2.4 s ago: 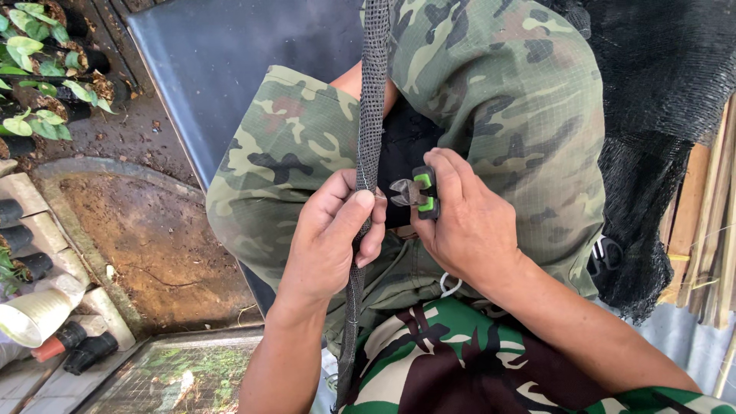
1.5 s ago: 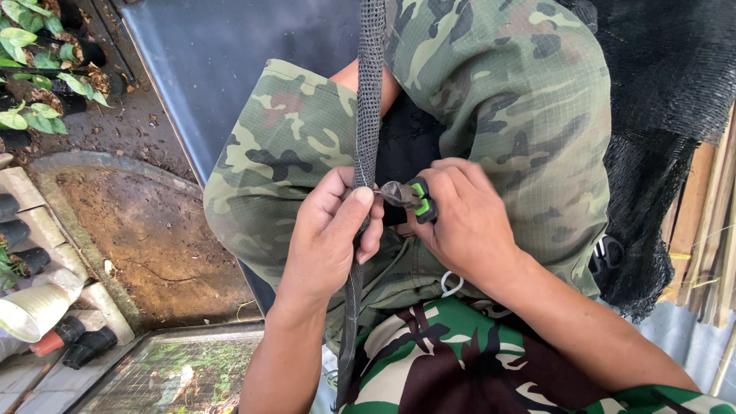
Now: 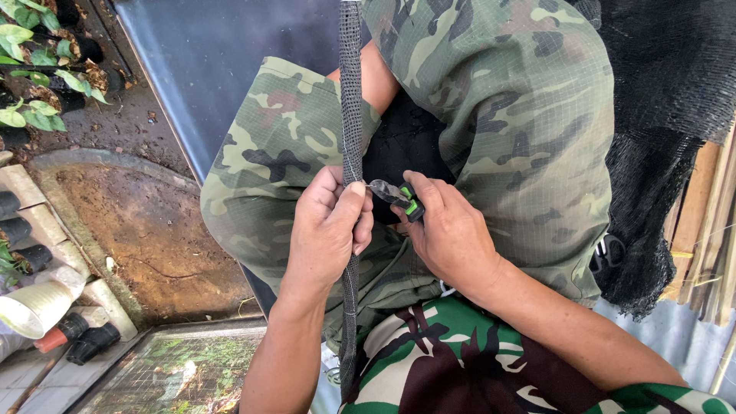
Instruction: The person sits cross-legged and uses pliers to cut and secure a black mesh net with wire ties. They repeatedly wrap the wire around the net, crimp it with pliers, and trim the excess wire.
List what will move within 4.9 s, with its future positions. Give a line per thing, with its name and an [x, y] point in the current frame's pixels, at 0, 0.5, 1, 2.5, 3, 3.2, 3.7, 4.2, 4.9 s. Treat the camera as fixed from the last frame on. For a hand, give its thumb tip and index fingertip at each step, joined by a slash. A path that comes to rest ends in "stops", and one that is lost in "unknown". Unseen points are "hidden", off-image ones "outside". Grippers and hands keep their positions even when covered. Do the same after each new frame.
rolled black mesh net with wire ties: [353, 161] [353, 161] [361, 180] [367, 202] [365, 201] [370, 203] [376, 210] [377, 209] [366, 195]
green and black pliers: [408, 201] [406, 206] [411, 229] [419, 253] [413, 255] [421, 256] [428, 257] [427, 251] [431, 230]
left hand: [359, 184]/[363, 188] [359, 185]/[362, 187] [361, 199]/[347, 194] [362, 223]/[364, 222] [362, 222]/[361, 226] [365, 226]/[363, 230] [368, 230]/[367, 233] [369, 232]/[366, 235] [363, 218]/[374, 220]
right hand: [399, 213]/[411, 172] [392, 217]/[405, 180] [396, 259]/[401, 218] [418, 283]/[399, 234] [435, 251]/[400, 242] [423, 289]/[405, 260] [434, 296]/[415, 252] [448, 274]/[445, 276] [440, 256]/[429, 200]

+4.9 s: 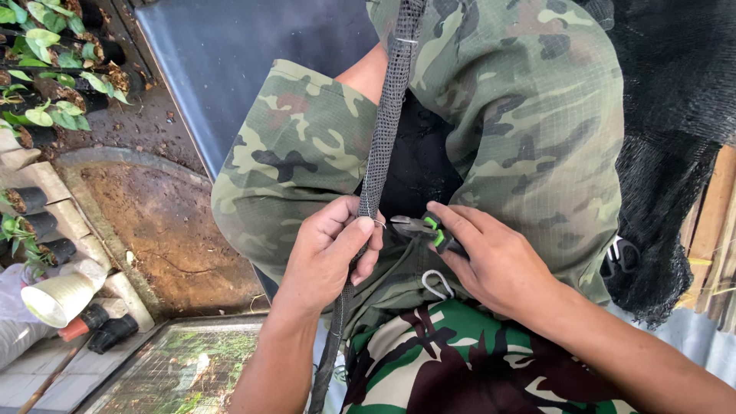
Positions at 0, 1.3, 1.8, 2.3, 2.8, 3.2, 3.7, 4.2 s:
rolled black mesh net with wire ties: [370, 198] [368, 199] [366, 199] [364, 196] [379, 213] [384, 213] [391, 227] [402, 246]
green and black pliers: [436, 232] [435, 215] [432, 210] [421, 223] [419, 260] [426, 254] [438, 259] [454, 278]
left hand: [367, 220]/[378, 223] [359, 217]/[373, 222] [359, 219]/[369, 224] [363, 219]/[367, 224] [368, 237]/[357, 226] [372, 236]/[359, 225] [375, 252]/[372, 242] [388, 266]/[385, 257]
right hand: [445, 259]/[433, 203] [464, 214]/[438, 171] [460, 210]/[436, 168] [421, 240]/[421, 199] [409, 289]/[406, 285] [422, 280]/[419, 227] [455, 291]/[436, 213] [467, 309]/[446, 283]

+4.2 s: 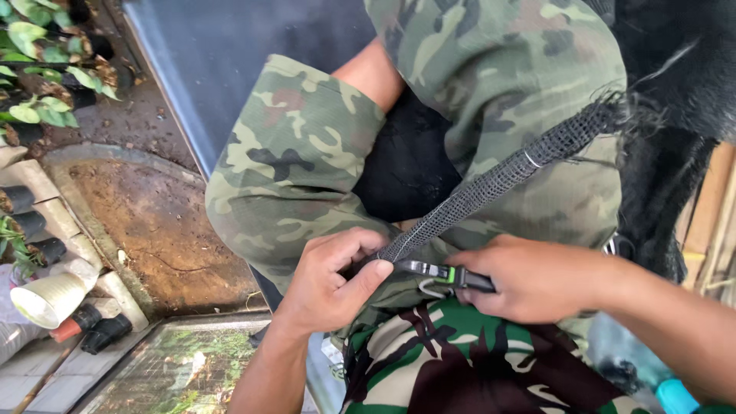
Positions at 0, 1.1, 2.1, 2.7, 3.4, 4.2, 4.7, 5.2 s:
rolled black mesh net with wire ties: [401, 245] [397, 227] [380, 211] [392, 205] [363, 208] [355, 204] [362, 205] [373, 216]
green and black pliers: [453, 276] [441, 259] [427, 260] [432, 236] [421, 251] [416, 250] [412, 253] [427, 229]
left hand: [388, 265]/[385, 256] [388, 251]/[389, 250] [381, 235]/[383, 229] [390, 231]/[385, 223] [367, 232]/[370, 227] [367, 229]/[361, 213] [367, 230]/[362, 211] [376, 243]/[369, 219]
right hand: [467, 308]/[445, 281] [450, 285]/[442, 231] [428, 279]/[424, 292] [426, 259]/[436, 208] [414, 268]/[412, 240] [410, 267]/[417, 262] [409, 270]/[415, 263] [425, 247]/[431, 196]

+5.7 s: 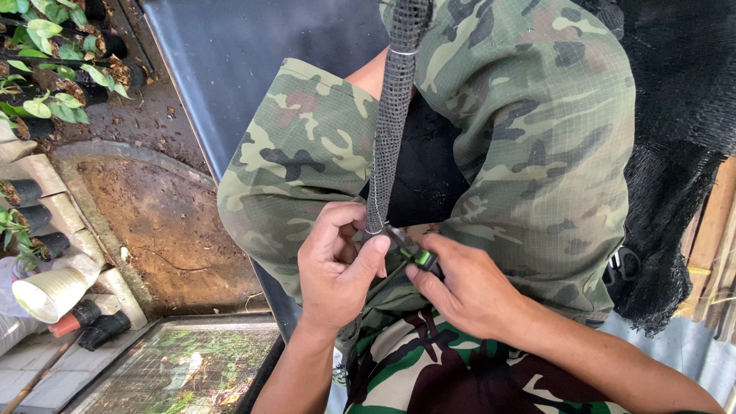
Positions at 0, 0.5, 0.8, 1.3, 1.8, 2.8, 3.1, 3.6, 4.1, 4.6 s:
green and black pliers: [421, 256] [434, 253] [428, 258] [430, 269] [428, 268] [421, 257] [418, 260] [418, 249] [425, 231] [425, 236]
left hand: [384, 238]/[371, 215] [384, 243]/[377, 222] [383, 245]/[379, 224] [387, 248]/[383, 229] [383, 249]/[382, 228] [395, 243]/[378, 214] [395, 241]/[378, 215] [388, 235]/[374, 209] [372, 225]/[365, 203] [378, 228]/[367, 207]
right hand: [410, 274]/[416, 255] [412, 271]/[410, 243] [413, 278]/[416, 266] [420, 284]/[420, 296] [419, 289]/[407, 277] [407, 271]/[418, 260] [404, 271]/[416, 269] [393, 273]/[393, 262] [405, 243]/[408, 240] [407, 252]/[415, 244]

